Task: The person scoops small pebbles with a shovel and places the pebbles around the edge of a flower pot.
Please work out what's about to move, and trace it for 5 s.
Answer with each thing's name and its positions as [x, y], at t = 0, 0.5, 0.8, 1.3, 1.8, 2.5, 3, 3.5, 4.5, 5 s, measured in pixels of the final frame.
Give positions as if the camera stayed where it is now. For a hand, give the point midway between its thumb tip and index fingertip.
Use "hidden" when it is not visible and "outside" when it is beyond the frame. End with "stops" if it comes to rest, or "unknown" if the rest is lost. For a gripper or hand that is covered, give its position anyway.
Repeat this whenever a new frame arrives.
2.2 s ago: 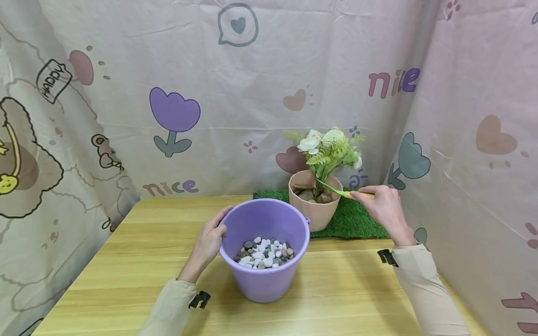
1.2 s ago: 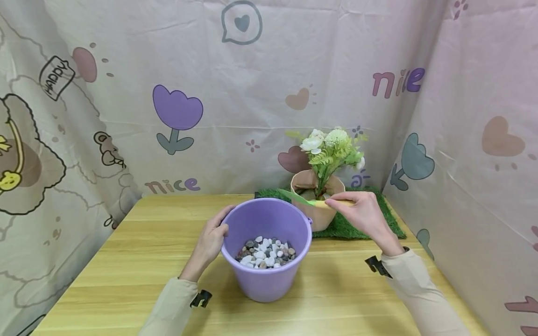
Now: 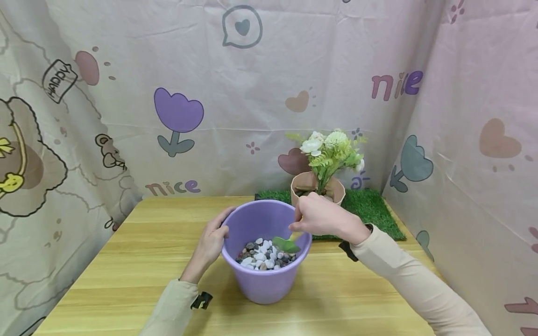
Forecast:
green shovel with yellow handle: [291, 241] [290, 243] [288, 242] [288, 233] [290, 239] [281, 238] [267, 249] [273, 239] stops
right hand: [288, 232] [284, 234] [282, 234] [282, 229] [290, 238] [282, 239] [268, 247] [271, 236] [267, 236] [270, 241]

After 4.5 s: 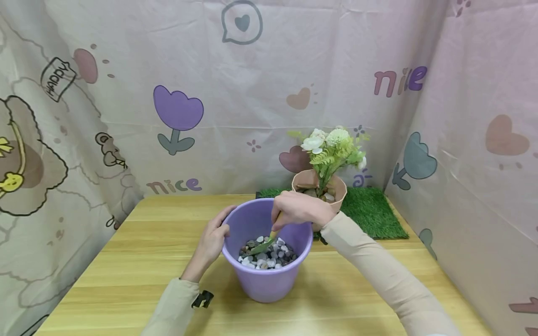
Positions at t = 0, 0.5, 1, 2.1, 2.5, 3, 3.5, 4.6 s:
green shovel with yellow handle: [271, 240] [273, 241] [274, 241] [273, 244] [266, 245] [272, 236] [275, 228] [277, 218]
scoop of small pebbles: hidden hidden hidden hidden hidden [252, 241] [247, 233] [247, 219]
right hand: [268, 235] [271, 240] [271, 240] [266, 244] [266, 247] [270, 238] [275, 230] [286, 216]

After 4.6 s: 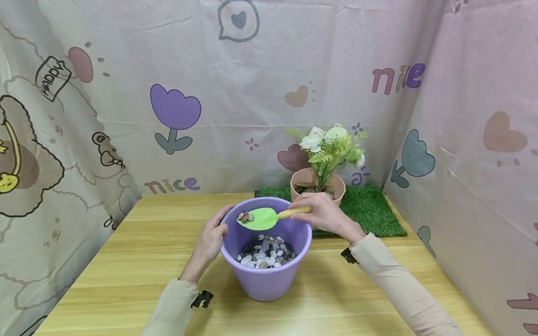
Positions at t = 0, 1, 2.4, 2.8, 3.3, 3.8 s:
green shovel with yellow handle: [276, 217] [295, 215] [337, 200] [348, 196] stops
scoop of small pebbles: [245, 217] [263, 213] [312, 194] [322, 189] [325, 185] hidden
right hand: [285, 215] [306, 215] [349, 202] [357, 198] [359, 194] [358, 193]

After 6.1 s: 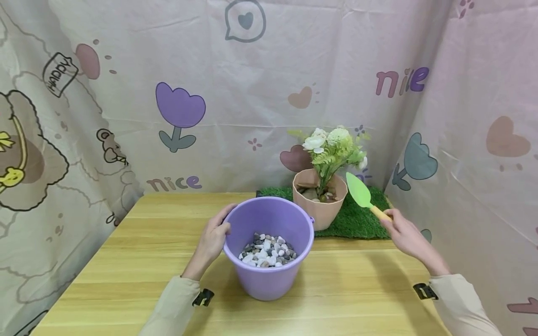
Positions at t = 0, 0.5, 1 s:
green shovel with yellow handle: [370, 205] [378, 229] hidden
right hand: [379, 217] [385, 241] unknown

